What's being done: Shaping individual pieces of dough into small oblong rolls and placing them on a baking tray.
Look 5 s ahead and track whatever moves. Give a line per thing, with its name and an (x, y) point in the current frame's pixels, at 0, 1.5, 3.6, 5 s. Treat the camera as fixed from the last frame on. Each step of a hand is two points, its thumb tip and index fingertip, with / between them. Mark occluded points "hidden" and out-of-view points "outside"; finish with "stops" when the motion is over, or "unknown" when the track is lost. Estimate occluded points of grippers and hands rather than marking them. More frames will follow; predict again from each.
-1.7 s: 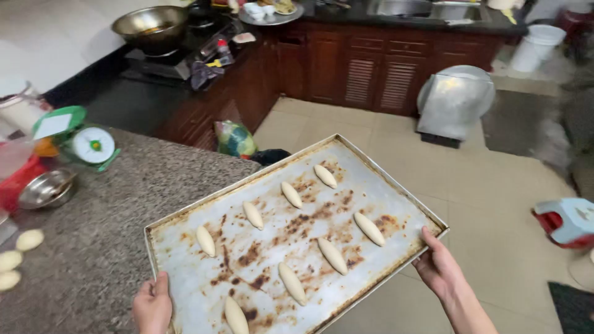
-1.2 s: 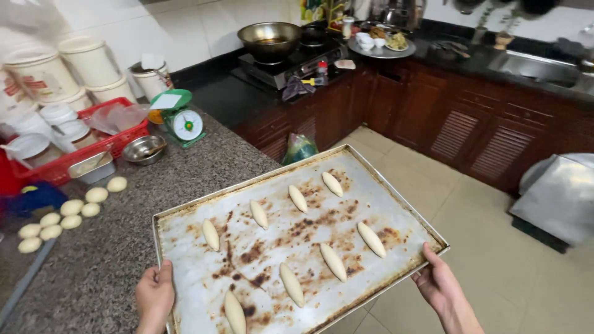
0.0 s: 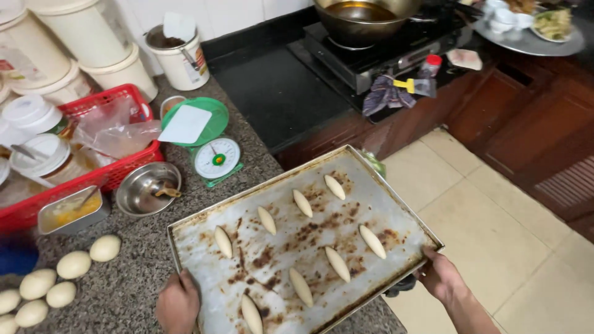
baking tray with oblong dough rolls: (299, 246) (296, 240) outside outside
left hand: (184, 274)/(183, 285) (164, 249)/(167, 250) unknown
right hand: (426, 248)/(419, 248) (370, 200)/(365, 203) outside unknown

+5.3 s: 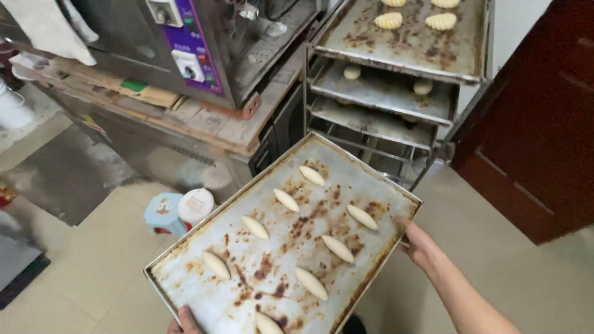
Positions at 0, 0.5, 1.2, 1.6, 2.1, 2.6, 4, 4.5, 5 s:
baking tray with oblong dough rolls: (286, 243) (306, 229) (334, 164) (345, 145) (345, 145) hidden hidden hidden hidden
empty stained baking tray: (309, 248) (309, 248) (309, 248) (309, 248) (309, 248) (309, 248) (285, 248) outside outside
left hand: (183, 311)/(191, 307) (245, 303)/(243, 301) (326, 166)/(322, 169) (340, 161)/(330, 159) (307, 240)/(295, 237) (304, 276)/(298, 282) (319, 328)/(304, 329) outside outside
right hand: (397, 220)/(390, 220) (389, 194)/(387, 195) (409, 189)/(402, 190) (351, 179)/(340, 190) (328, 143)/(320, 152) (333, 170)/(327, 175) unknown

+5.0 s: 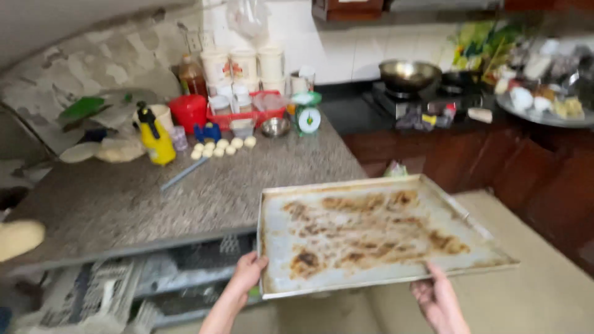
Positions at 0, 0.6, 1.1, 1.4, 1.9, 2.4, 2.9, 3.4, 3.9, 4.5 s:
empty stained baking tray: (367, 234) (342, 184) (338, 181) (337, 179) (340, 174) stops
small piece of dough: (250, 141) (250, 141) (250, 141) (250, 141) (250, 141) (250, 141) (252, 144) (251, 145) (223, 141) (212, 147)
left hand: (264, 266)/(269, 263) (271, 198)/(269, 198) (270, 187)/(265, 185) (268, 194)/(263, 191) (228, 169)/(226, 179) (228, 154)/(226, 144) (221, 172)/(217, 166) (219, 171)/(216, 166) (214, 136)/(223, 148) (199, 137)/(210, 148)
right hand: (430, 270)/(425, 271) (382, 193)/(381, 196) (367, 193)/(363, 202) unknown

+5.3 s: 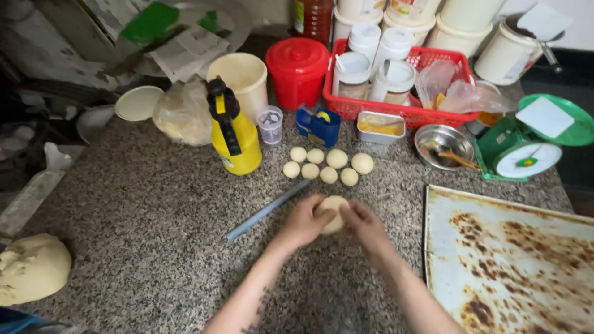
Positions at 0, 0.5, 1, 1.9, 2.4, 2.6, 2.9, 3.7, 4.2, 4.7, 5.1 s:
small piece of dough: (332, 213) (320, 235) (320, 235) (320, 235) (320, 235) (320, 235) (320, 235) (320, 247) (320, 231) stops
gray rolling pin: (267, 210) (267, 210) (320, 227) (318, 240) (319, 240) (318, 235) (318, 246) (262, 223) (245, 204) stops
left hand: (335, 216)/(329, 207) (281, 239)/(286, 218) (293, 238)/(309, 221) (310, 238)/(303, 218) (310, 251)/(306, 237) (307, 215)/(301, 203) (308, 258)/(300, 234) (258, 247)/(260, 221) (322, 259)/(319, 237) (318, 257)/(318, 234) (322, 266)/(319, 244)
right hand: (339, 204)/(336, 207) (361, 233)/(357, 236) (344, 233)/(342, 222) (336, 237)/(342, 218) (346, 252)/(346, 239) (336, 213)/(340, 206) (339, 251)/(346, 231) (332, 254)/(331, 229) (327, 261)/(322, 240) (327, 254)/(324, 231) (324, 269)/(320, 249)

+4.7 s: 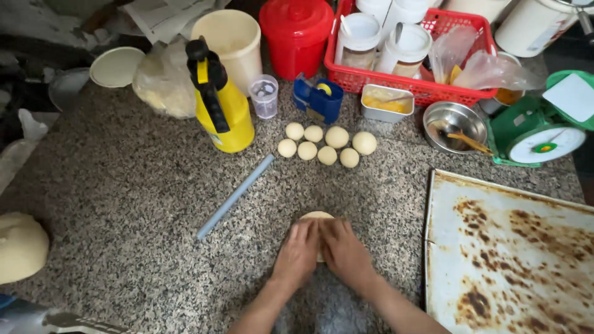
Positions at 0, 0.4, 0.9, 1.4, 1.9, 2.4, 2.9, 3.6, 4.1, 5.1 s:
small piece of dough: (317, 227) (317, 226) (317, 229) (316, 228) (315, 235) (314, 240) (316, 240) (315, 245) (316, 248) (316, 252)
left hand: (312, 245)/(314, 221) (317, 255)/(314, 232) (318, 258)/(315, 238) (313, 258)/(314, 237) (309, 260)/(313, 235) (311, 263)/(313, 247) (317, 272)/(315, 249) (316, 278)/(314, 252) (307, 277)/(315, 253) (306, 266)/(310, 253)
right hand: (323, 243)/(320, 219) (319, 259)/(315, 238) (319, 261)/(317, 239) (323, 260)/(319, 237) (326, 261)/(320, 235) (324, 267)/(319, 249) (321, 274)/(317, 251) (321, 279)/(316, 258) (332, 283)/(322, 255) (328, 260)/(325, 250)

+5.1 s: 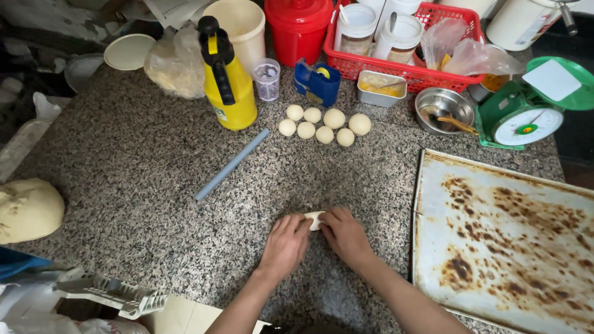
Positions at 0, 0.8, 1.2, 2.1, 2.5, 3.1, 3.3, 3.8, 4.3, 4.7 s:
small piece of dough: (314, 220) (313, 220) (313, 221) (316, 219) (307, 220) (307, 220) (307, 220) (302, 219) (308, 221) (318, 218)
left hand: (304, 232)/(308, 221) (304, 230)/(310, 221) (302, 230)/(309, 221) (302, 232)/(307, 220) (343, 252)/(349, 241) (428, 300)/(440, 289) (373, 284)/(381, 271) (283, 269)/(285, 253) (277, 253)/(283, 239) (295, 232)/(293, 208)
right hand: (325, 227)/(322, 218) (321, 227)/(326, 222) (324, 220)/(328, 222) (346, 215)/(342, 208) outside outside outside (326, 251)/(319, 230) (316, 246)/(315, 224) (324, 230)/(331, 197)

